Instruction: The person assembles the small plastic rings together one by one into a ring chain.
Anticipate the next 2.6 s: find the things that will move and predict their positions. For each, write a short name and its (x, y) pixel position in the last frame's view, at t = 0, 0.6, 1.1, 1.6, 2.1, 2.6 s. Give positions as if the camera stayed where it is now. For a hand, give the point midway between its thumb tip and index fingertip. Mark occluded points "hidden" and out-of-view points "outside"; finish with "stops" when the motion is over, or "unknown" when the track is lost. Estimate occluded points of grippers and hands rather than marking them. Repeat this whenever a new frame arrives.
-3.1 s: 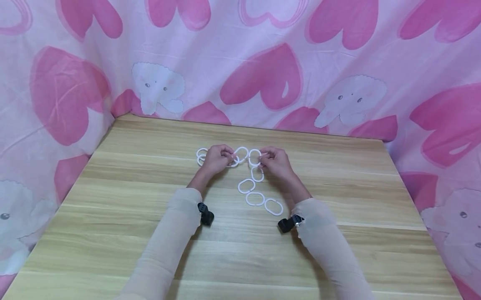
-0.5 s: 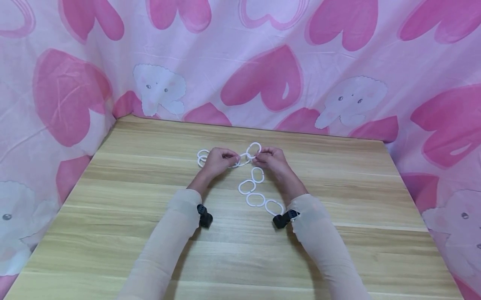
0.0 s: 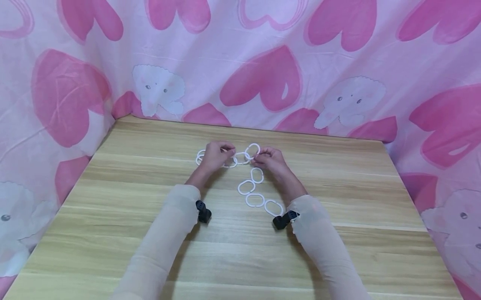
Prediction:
left hand: (236, 150) (249, 153) (245, 157) stops

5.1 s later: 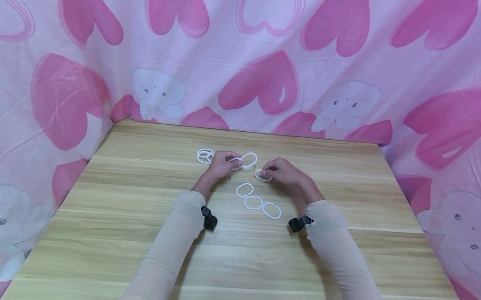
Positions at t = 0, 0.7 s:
white plastic ring: (263, 175) (257, 158)
right hand: (262, 176) (262, 158)

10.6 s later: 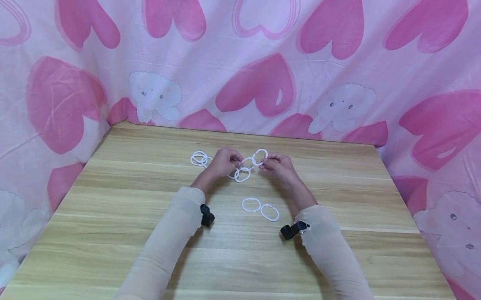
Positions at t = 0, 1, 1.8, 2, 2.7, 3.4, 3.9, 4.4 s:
left hand: (243, 163) (251, 155) stops
right hand: (264, 160) (262, 160) (259, 162) (259, 162) (258, 182) (251, 203) (253, 203) (253, 198)

